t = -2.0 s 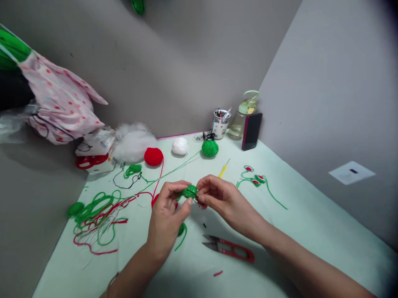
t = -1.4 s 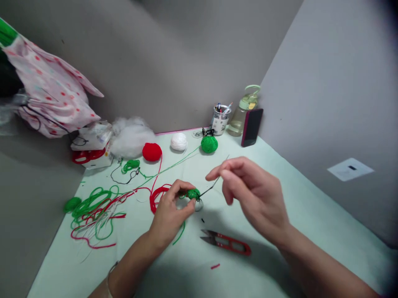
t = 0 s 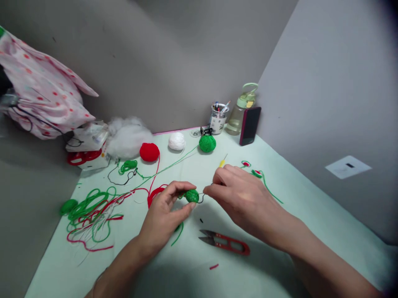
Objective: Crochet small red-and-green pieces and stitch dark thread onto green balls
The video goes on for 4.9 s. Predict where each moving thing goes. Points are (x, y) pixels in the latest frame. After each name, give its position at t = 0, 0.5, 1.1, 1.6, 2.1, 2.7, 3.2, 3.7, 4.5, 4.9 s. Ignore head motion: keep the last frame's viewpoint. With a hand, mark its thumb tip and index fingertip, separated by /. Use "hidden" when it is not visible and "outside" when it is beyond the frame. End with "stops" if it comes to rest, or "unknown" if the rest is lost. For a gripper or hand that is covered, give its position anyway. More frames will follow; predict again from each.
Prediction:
small green crocheted ball: (192, 196) (191, 193) (192, 197) (193, 197) (193, 198) (191, 195) (188, 192) (175, 185) (188, 191) (186, 188)
sewing needle with dark thread: (201, 194) (199, 193) (199, 193) (199, 192) (200, 193) (196, 192) (190, 220) (202, 178) (200, 172) (198, 171)
left hand: (195, 203)/(194, 190) (193, 200)/(187, 189) (196, 204)/(191, 193) (197, 203)/(192, 192) (198, 205)/(193, 193) (196, 200)/(191, 192) (189, 197)/(186, 192) (178, 184)/(173, 176) (190, 198)/(187, 186) (188, 195)/(185, 183)
right hand: (219, 186)/(211, 198) (201, 190)/(201, 196) (200, 189)/(202, 194) (204, 190)/(199, 195) (208, 192)/(200, 198) (201, 193)/(195, 195) (193, 233)/(192, 244) (211, 186)/(193, 178) (194, 197)/(192, 193) (192, 195)/(191, 193)

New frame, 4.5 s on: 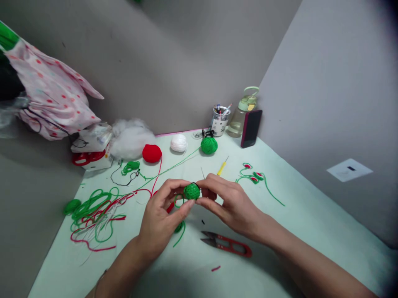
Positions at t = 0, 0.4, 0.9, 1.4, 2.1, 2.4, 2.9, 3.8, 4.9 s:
small green crocheted ball: (192, 192) (190, 189) (177, 182) (178, 181) (185, 189) (187, 190) (185, 189) (197, 203) (185, 186)
sewing needle with dark thread: (203, 174) (201, 173) (199, 189) (195, 217) (191, 201) (192, 195) (193, 194) (219, 174) (216, 187)
left hand: (193, 199)/(190, 187) (191, 196)/(189, 184) (183, 189)/(175, 180) (178, 185)/(175, 176) (185, 193)/(183, 185) (187, 192)/(185, 188) (189, 194)/(184, 185) (198, 210)/(201, 200) (186, 188)/(188, 180)
right hand: (197, 198)/(195, 194) (195, 196)/(194, 194) (202, 293)/outside (198, 217)/(198, 225) (197, 199)/(196, 206) (196, 196)/(195, 204) (194, 194)/(196, 195) (217, 172)/(219, 181) (216, 188)/(221, 195)

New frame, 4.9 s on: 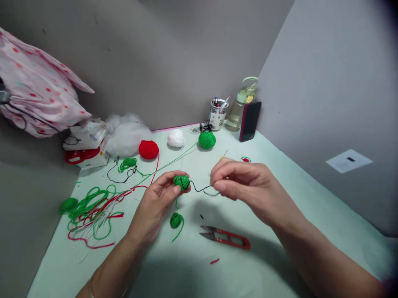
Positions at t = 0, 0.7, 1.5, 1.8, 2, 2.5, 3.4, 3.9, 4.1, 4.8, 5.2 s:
small green crocheted ball: (182, 182) (182, 188) (178, 182) (179, 183) (179, 183) (183, 186) (194, 197) (192, 194) (191, 192) (189, 194) (191, 197)
sewing needle with dark thread: (213, 182) (228, 173) (191, 190) (189, 190) (189, 189) (189, 190) (240, 139) (215, 169) (205, 184) (206, 182) (207, 195)
left hand: (183, 184)/(184, 176) (186, 190)/(184, 182) (182, 185)/(177, 176) (182, 185)/(178, 177) (182, 185)/(176, 178) (187, 190)/(178, 183) (197, 202)/(197, 194) (194, 199)/(195, 187) (192, 198)/(193, 185) (191, 200)/(191, 186) (193, 205)/(193, 190)
right hand: (213, 183)/(218, 190) (234, 185)/(232, 191) (200, 196)/(203, 205) (199, 195)/(202, 205) (196, 193)/(198, 202) (190, 192)/(196, 196) (239, 145)/(244, 155) (226, 164)/(222, 162) (211, 181)/(210, 187) (215, 182)/(213, 188) (218, 192)/(215, 198)

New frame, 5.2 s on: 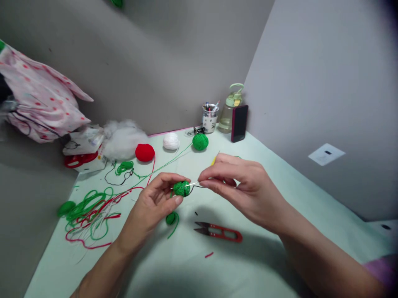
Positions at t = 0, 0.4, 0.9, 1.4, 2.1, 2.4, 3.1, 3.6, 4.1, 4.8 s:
small green crocheted ball: (182, 189) (180, 188) (184, 194) (178, 190) (178, 189) (178, 190) (178, 197) (182, 205) (182, 204) (187, 209)
sewing needle with dark thread: (193, 184) (195, 182) (196, 191) (193, 189) (191, 189) (188, 189) (186, 192) (189, 194) (188, 198) (189, 207)
left hand: (183, 195)/(183, 183) (181, 194)/(181, 181) (185, 202)/(187, 186) (180, 198)/(182, 183) (180, 197)/(180, 181) (182, 198)/(178, 183) (191, 209)/(177, 194) (184, 211)/(186, 199) (185, 214)/(183, 198) (190, 219)/(188, 202)
right hand: (203, 180)/(201, 186) (206, 179)/(202, 185) (207, 189)/(202, 197) (206, 187)/(201, 196) (202, 187)/(200, 200) (198, 187)/(194, 198) (189, 189)/(187, 193) (192, 188)/(188, 196) (193, 192)/(187, 199) (191, 200)/(193, 207)

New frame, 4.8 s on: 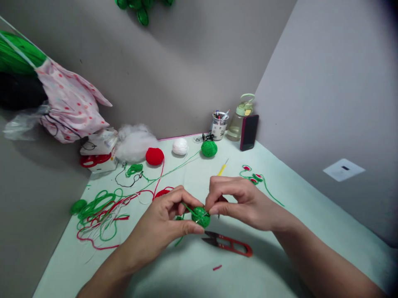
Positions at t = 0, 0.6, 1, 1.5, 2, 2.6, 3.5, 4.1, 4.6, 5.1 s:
small green crocheted ball: (201, 218) (193, 201) (191, 198) (194, 199) (193, 194) (182, 183) (181, 181) (183, 186) (185, 189) (186, 190)
sewing needle with dark thread: (204, 215) (192, 219) (194, 210) (206, 231) (205, 235) (211, 185) (198, 231) (194, 196) stops
left hand: (203, 228)/(201, 210) (197, 208)/(194, 199) (191, 204)/(191, 198) (195, 205)/(192, 196) (197, 200)/(192, 189) (188, 188)/(185, 176) (183, 186)/(179, 175) (185, 190)/(181, 180) (187, 192)/(181, 187) (188, 191)/(181, 185)
right hand: (207, 209)/(208, 216) (210, 213)/(196, 209) (207, 214)/(195, 209) (201, 263)/(196, 260) (209, 281)/(192, 272) (223, 196)/(217, 198) (217, 243)/(211, 253) (205, 199)/(202, 209) (202, 197)/(200, 206) (199, 196)/(192, 200)

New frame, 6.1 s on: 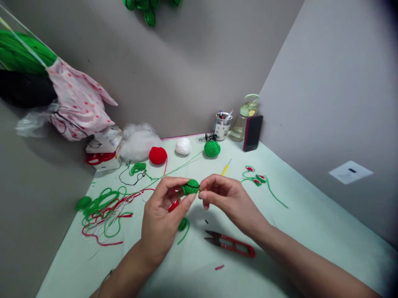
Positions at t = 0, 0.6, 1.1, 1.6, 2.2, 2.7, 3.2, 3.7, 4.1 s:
small green crocheted ball: (191, 188) (199, 198) (205, 201) (205, 203) (194, 190) (195, 198) (199, 196) (202, 199) (195, 187)
sewing needle with dark thread: (198, 192) (205, 193) (218, 180) (220, 173) (215, 167) (201, 185) (214, 191) (226, 170) (217, 189)
left hand: (195, 193)/(189, 182) (200, 203)/(203, 194) (209, 207)/(208, 199) (209, 209)/(208, 200) (198, 194)/(203, 187) (205, 198)/(204, 203) (205, 200)/(202, 192) (209, 203)/(207, 194) (194, 185)/(197, 177)
right hand: (197, 194)/(201, 194) (208, 194)/(207, 200) (217, 175)/(220, 186) (227, 177)/(222, 181) (215, 174)/(216, 178) (204, 190)/(206, 193) (222, 197)/(221, 205) (236, 184)/(232, 186) (222, 190)/(223, 198)

